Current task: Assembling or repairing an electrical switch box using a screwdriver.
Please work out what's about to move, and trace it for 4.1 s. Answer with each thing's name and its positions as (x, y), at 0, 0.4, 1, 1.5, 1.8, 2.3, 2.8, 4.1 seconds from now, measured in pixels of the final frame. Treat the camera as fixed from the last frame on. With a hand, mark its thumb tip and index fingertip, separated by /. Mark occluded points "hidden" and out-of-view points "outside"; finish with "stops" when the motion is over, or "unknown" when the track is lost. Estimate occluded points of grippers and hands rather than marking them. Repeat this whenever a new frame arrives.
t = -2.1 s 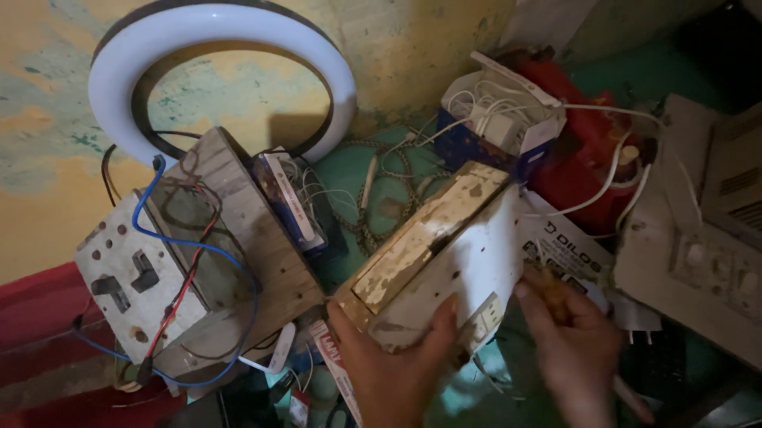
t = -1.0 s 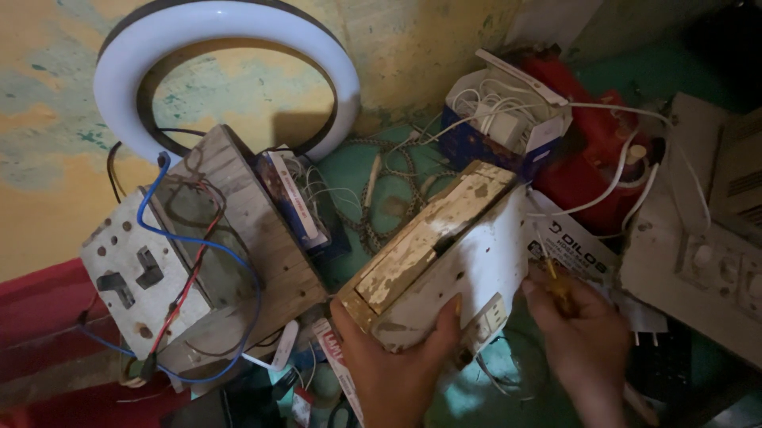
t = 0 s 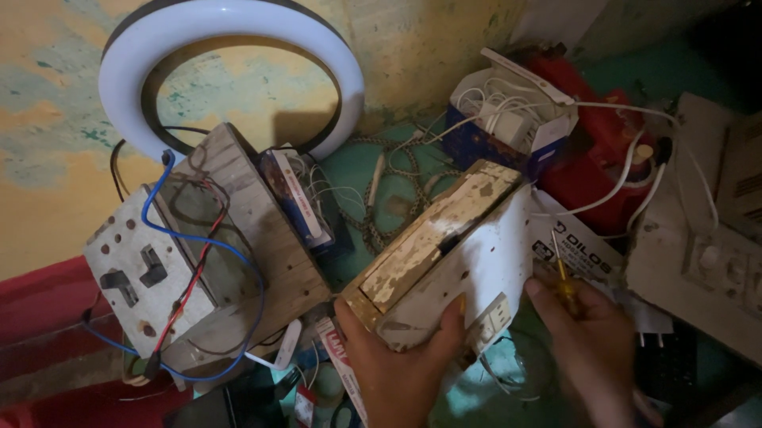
wooden switch box with white faceplate: (446, 260) (438, 263) (468, 318) (385, 366) stops
yellow-handled screwdriver: (564, 281) (621, 311) (472, 365) (348, 411) outside (280, 405) hidden hidden
left hand: (457, 306)/(380, 269) (447, 302)/(371, 267) (433, 271)/(396, 253) (386, 360)/(358, 356) (318, 402)/(298, 405) (318, 371)/(295, 364) (375, 345)/(347, 344) (330, 297)/(335, 302)
right hand: (535, 288)/(538, 284) (577, 301)/(596, 298) (677, 314)/(672, 313) (424, 353)/(435, 334) outside outside/(280, 415) (327, 399)/(339, 400) (397, 270)/(366, 284)

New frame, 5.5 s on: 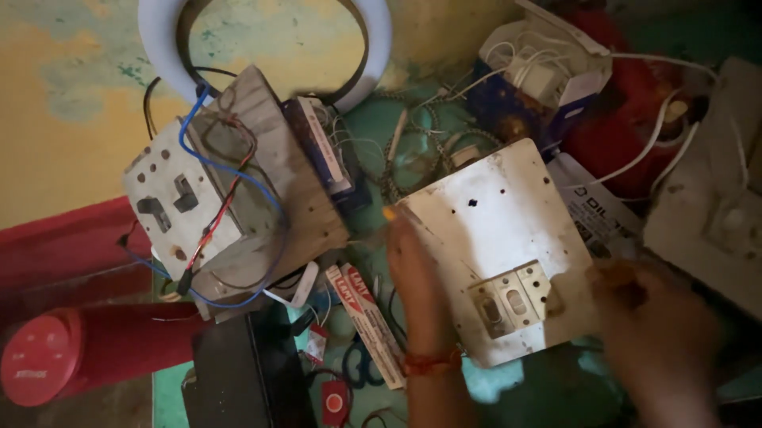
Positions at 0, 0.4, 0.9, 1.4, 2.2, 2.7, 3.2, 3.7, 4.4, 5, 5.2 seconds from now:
wooden switch box with white faceplate: (500, 250) (502, 252) (451, 234) (408, 228) (364, 235) (392, 227) (435, 312) (419, 365) (449, 296) (415, 363) (424, 346)
yellow-handled screwdriver: (619, 283) (637, 286) (624, 275) (459, 308) (468, 306) (477, 300) (533, 346) (613, 358) (610, 337) (600, 328) (602, 350)
left hand: (391, 218)/(423, 219) (383, 223)/(425, 204) (391, 225)/(386, 221) (362, 240)/(374, 215) (352, 241)/(364, 206) (425, 289)/(367, 198) (481, 315)/(430, 238) (463, 331)/(408, 249) (442, 350)/(364, 259) (441, 344)/(346, 253) (438, 333)/(379, 263)
right hand: (593, 283)/(609, 280) (603, 278)/(611, 270) (590, 284)/(594, 262) (473, 337)/(473, 308) (500, 332)/(489, 309) (513, 313)/(505, 309) (568, 361)/(554, 397) (588, 349)/(587, 334) (552, 327)/(568, 302) (557, 322)/(576, 304) (572, 339)/(586, 310)

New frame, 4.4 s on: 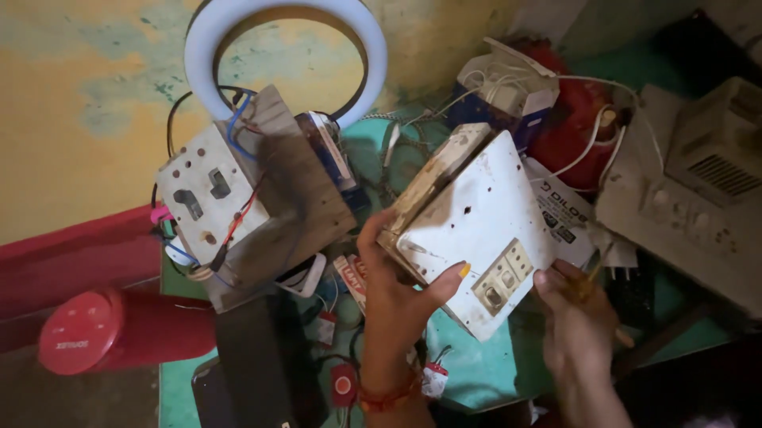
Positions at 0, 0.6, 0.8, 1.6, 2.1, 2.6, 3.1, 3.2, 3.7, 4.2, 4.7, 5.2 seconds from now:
wooden switch box with white faceplate: (469, 226) (465, 226) (465, 228) (466, 225) (458, 230) (460, 226) (459, 225) (459, 226) (452, 208) (452, 184) (452, 181) (457, 177)
yellow-handled screwdriver: (587, 281) (579, 271) (582, 284) (564, 209) (554, 210) (556, 212) (552, 204) (551, 202) (603, 199) (529, 272) stops
left hand: (464, 273)/(395, 209) (462, 267)/(377, 208) (458, 263)/(404, 217) (465, 251)/(418, 210) (455, 243)/(407, 211) (459, 244)/(411, 210) (463, 246)/(408, 207) (471, 254)/(405, 211) (476, 238)/(409, 199) (473, 239)/(411, 189) (475, 237)/(419, 182) (484, 234)/(426, 181)
right hand: (541, 277)/(552, 258) (545, 270)/(559, 256) (558, 277)/(567, 256) (537, 220)/(539, 197) (532, 229)/(527, 209) (534, 225)/(535, 222) (526, 216)/(527, 213) (526, 213)/(528, 212) (601, 225)/(587, 233) (556, 291)/(550, 275) (533, 285)/(537, 261) (536, 284)/(541, 266)

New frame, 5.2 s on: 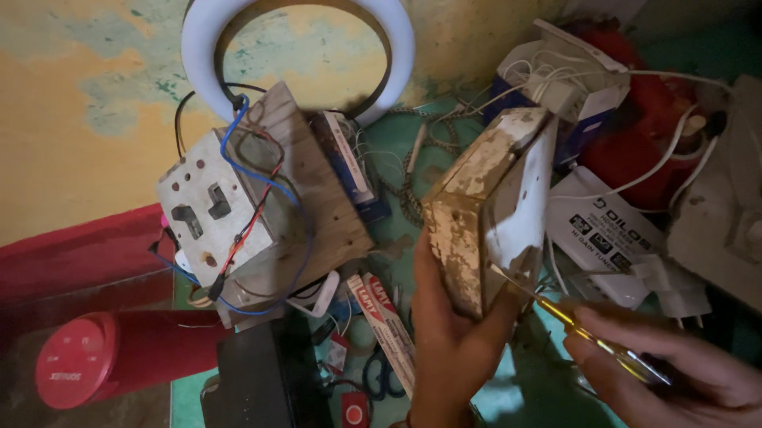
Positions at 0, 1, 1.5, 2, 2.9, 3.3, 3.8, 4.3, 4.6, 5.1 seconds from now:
wooden switch box with white faceplate: (491, 212) (502, 209) (502, 238) (505, 222) (502, 221) (502, 224) (504, 225) (503, 224) (507, 229) (492, 234)
yellow-handled screwdriver: (576, 326) (561, 292) (560, 289) (578, 281) (573, 286) (571, 290) (575, 290) (572, 292) (586, 298) (548, 281)
left hand: (521, 285)/(453, 212) (517, 284)/(463, 205) (518, 289)/(466, 225) (523, 295)/(465, 219) (530, 290)/(464, 221) (529, 291)/(469, 223) (525, 297)/(466, 222) (523, 295)/(461, 223) (520, 293)/(468, 226) (521, 299)/(455, 224)
right hand: (581, 344)/(589, 323) (608, 305)/(580, 325) (595, 337)/(578, 301) (621, 291)/(598, 294) (616, 297)/(593, 309) (615, 297)/(589, 315) (622, 289)/(601, 308) (617, 298)/(596, 313) (617, 299)/(599, 324) (628, 336)/(568, 302)

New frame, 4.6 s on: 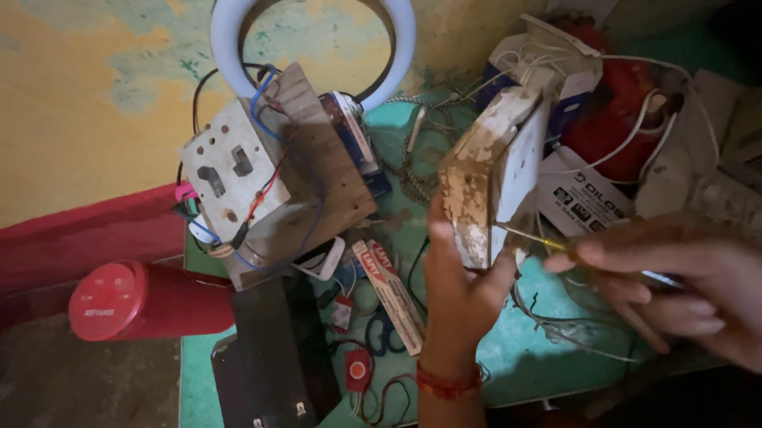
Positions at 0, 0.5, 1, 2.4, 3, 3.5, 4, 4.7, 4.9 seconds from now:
wooden switch box with white faceplate: (491, 178) (478, 185) (489, 179) (488, 184) (496, 185) (507, 181) (514, 172) stops
yellow-handled screwdriver: (562, 248) (527, 228) (553, 236) (550, 227) (553, 226) (520, 255) (544, 255) (524, 258) (526, 258)
left hand: (503, 236)/(457, 176) (504, 242)/(446, 178) (506, 236)/(447, 175) (503, 239)/(448, 176) (512, 235)/(449, 173) (499, 240)/(449, 177) (514, 237)/(462, 168) (516, 228)/(468, 165) (519, 229)/(469, 169)
right hand: (588, 245)/(573, 271) (596, 271)/(545, 244) (579, 272)/(560, 225) (575, 256)/(551, 233) (570, 259)/(550, 244) (532, 283)/(525, 247) (565, 280)/(553, 255) (556, 278)/(540, 258) (559, 277)/(542, 259)

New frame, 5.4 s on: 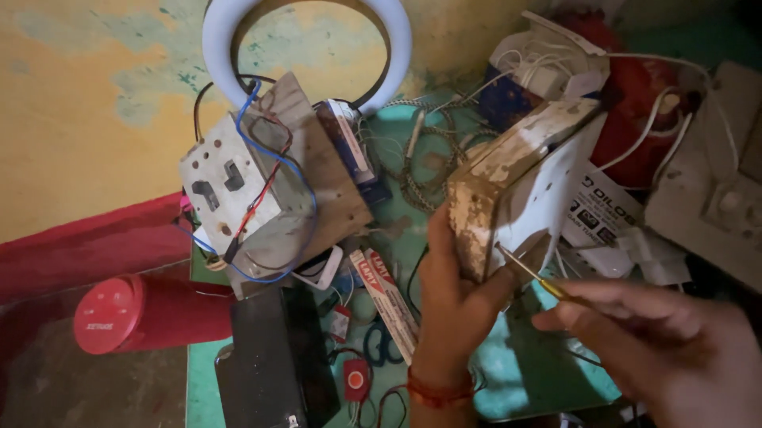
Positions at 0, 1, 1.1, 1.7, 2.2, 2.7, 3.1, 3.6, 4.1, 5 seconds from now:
wooden switch box with white faceplate: (518, 194) (532, 193) (532, 191) (533, 195) (532, 198) (523, 201) (525, 199) (526, 198) stops
yellow-handled screwdriver: (550, 288) (559, 290) (559, 289) (583, 294) (580, 271) (552, 262) (575, 283) (574, 285) (578, 283) (571, 259)
right hand: (582, 318)/(572, 297) (596, 313)/(585, 297) (594, 317)/(584, 296) (608, 290)/(574, 296) (609, 320)/(598, 282) (614, 322)/(581, 283) (596, 314)/(578, 270) (599, 316)/(578, 273) (588, 317)/(573, 276) (604, 302)/(598, 271)

